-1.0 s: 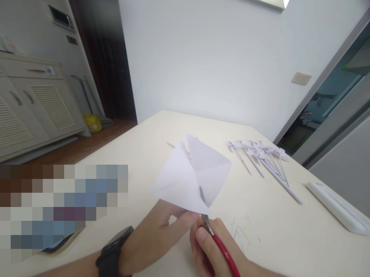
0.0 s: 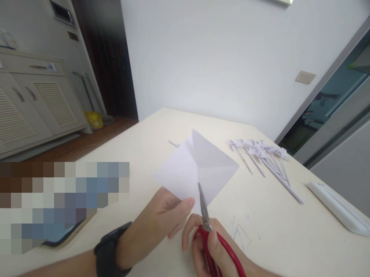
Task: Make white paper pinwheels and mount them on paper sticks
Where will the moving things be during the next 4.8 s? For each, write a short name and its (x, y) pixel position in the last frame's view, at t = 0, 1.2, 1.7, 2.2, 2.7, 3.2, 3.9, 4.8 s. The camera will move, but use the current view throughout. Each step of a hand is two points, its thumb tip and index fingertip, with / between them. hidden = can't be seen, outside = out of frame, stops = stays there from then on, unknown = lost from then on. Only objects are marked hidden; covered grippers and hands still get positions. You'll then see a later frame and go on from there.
white paper square with diagonal slits: (197, 168) (200, 168) (192, 159) (190, 160) (189, 161) (182, 159) (170, 153) (172, 145)
red-handled scissors: (208, 229) (207, 230) (203, 220) (208, 214) (209, 218) (211, 208) (221, 184) (211, 207)
left hand: (194, 197)/(172, 230) (193, 202)/(183, 232) (190, 189)/(173, 219) (190, 187)/(173, 218) (192, 193)/(175, 221) (189, 184)/(174, 206) (181, 171)/(167, 195) (180, 175)/(166, 199)
right hand: (212, 232)/outside (189, 256)/(185, 238) outside/(194, 233) (209, 212)/(193, 230) (195, 239)/(197, 232) (201, 219)/(198, 212) (217, 183)/(213, 184) (211, 215)/(202, 211)

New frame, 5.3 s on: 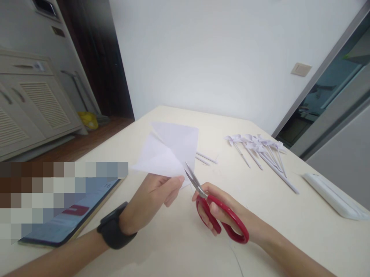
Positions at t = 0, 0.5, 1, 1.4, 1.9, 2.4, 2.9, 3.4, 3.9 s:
white paper square with diagonal slits: (169, 151) (166, 147) (181, 154) (186, 157) (187, 159) (187, 159) (186, 159) (184, 160) (183, 161)
left hand: (181, 175)/(166, 200) (178, 171)/(164, 196) (185, 182)/(174, 202) (191, 187)/(178, 209) (186, 177)/(170, 204) stops
right hand: (209, 205)/(198, 204) (208, 208)/(200, 207) (207, 206)/(199, 205) (205, 204)/(200, 205) (204, 203)/(198, 206) (205, 203)/(194, 205) (203, 201)/(199, 206) (202, 202)/(196, 205) (200, 203)/(200, 210)

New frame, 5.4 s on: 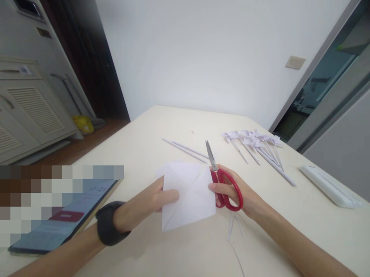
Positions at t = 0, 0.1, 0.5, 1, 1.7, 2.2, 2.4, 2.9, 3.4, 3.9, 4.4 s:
white paper square with diagonal slits: (188, 193) (188, 192) (202, 174) (199, 176) (160, 143) (170, 151) (174, 156) (173, 156) (172, 156) (175, 153) (170, 155)
red-handled scissors: (218, 175) (219, 175) (232, 168) (231, 182) (208, 194) (204, 202) (203, 202) (203, 203) (201, 203) (202, 204) (204, 201)
right hand: (211, 186)/(213, 184) (211, 186)/(213, 184) (219, 174)/(222, 175) (215, 181)/(218, 179) (204, 196)/(201, 191) (207, 203)/(192, 203) (205, 204)/(192, 203) (203, 203)/(191, 205) (199, 204)/(193, 207) (195, 209)/(194, 210) (197, 203)/(197, 206)

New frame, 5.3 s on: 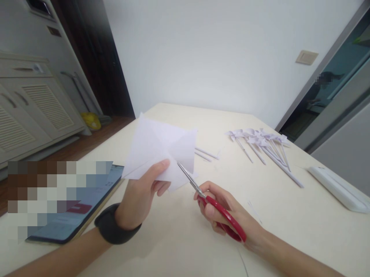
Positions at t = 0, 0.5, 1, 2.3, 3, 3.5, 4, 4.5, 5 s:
white paper square with diagonal slits: (162, 152) (164, 154) (188, 170) (189, 168) (196, 174) (204, 190) (205, 207) (208, 217) (208, 217)
red-handled scissors: (208, 201) (208, 205) (208, 202) (209, 197) (219, 202) (206, 181) stops
left hand: (172, 164)/(153, 173) (172, 165)/(154, 176) (189, 180)/(168, 203) (184, 171)/(172, 192) (191, 175)/(185, 194) (200, 189)/(192, 206) (199, 191)/(205, 195) (200, 195)/(207, 198) (205, 196)/(211, 194)
right hand: (203, 208)/(202, 204) (215, 212)/(199, 211) (224, 201)/(196, 206) (201, 201)/(199, 201) (215, 189)/(212, 189) (221, 167)/(218, 171) (215, 183)/(211, 184) (212, 190)/(210, 188) (212, 186)/(211, 187)

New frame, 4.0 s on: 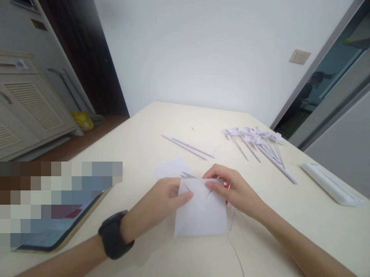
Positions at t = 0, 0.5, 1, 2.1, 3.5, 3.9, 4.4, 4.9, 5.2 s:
white paper square with diagonal slits: (201, 207) (204, 217) (204, 216) (194, 231) (195, 229) (193, 236) (190, 234) (192, 208) (191, 207)
left hand: (194, 191)/(201, 194) (196, 195)/(202, 197) (200, 195)/(206, 193) (197, 192)/(201, 203) (195, 196)/(200, 206) (194, 201)/(195, 216) (195, 199)/(196, 214) (191, 180)/(191, 188) (190, 180)/(191, 187)
right hand: (210, 182)/(206, 184) (208, 189)/(205, 187) (208, 185)/(206, 186) (207, 196)/(198, 194) (204, 197)/(202, 199) (203, 200)/(202, 205) (201, 199)/(201, 205) (204, 190)/(205, 182) (206, 188)/(206, 189)

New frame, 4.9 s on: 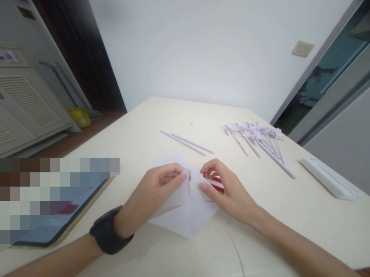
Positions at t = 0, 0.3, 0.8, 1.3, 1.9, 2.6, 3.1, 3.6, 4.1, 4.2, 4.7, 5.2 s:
white paper square with diagonal slits: (190, 203) (190, 202) (194, 219) (195, 217) (205, 221) (204, 205) (196, 192) (201, 215) (203, 221) (203, 217) (201, 215) (200, 219)
left hand: (189, 175)/(190, 184) (189, 175)/(189, 182) (194, 192)/(198, 199) (197, 187)/(200, 192) (199, 199)/(195, 200) (195, 184)/(189, 190) (183, 163)/(189, 176) (200, 190)/(200, 198) (198, 193)/(200, 198) (196, 191)/(198, 195) (195, 188)/(206, 190) (194, 188)/(205, 190)
right hand: (203, 185)/(204, 177) (205, 183)/(205, 184) (203, 192)/(200, 190) (204, 193)/(199, 190) (204, 200)/(199, 194) (211, 178)/(208, 172) (207, 178)/(208, 182) (199, 193)/(200, 188) (201, 191)/(199, 183) (202, 189)/(202, 178) (203, 187)/(202, 181) (204, 187)/(199, 183)

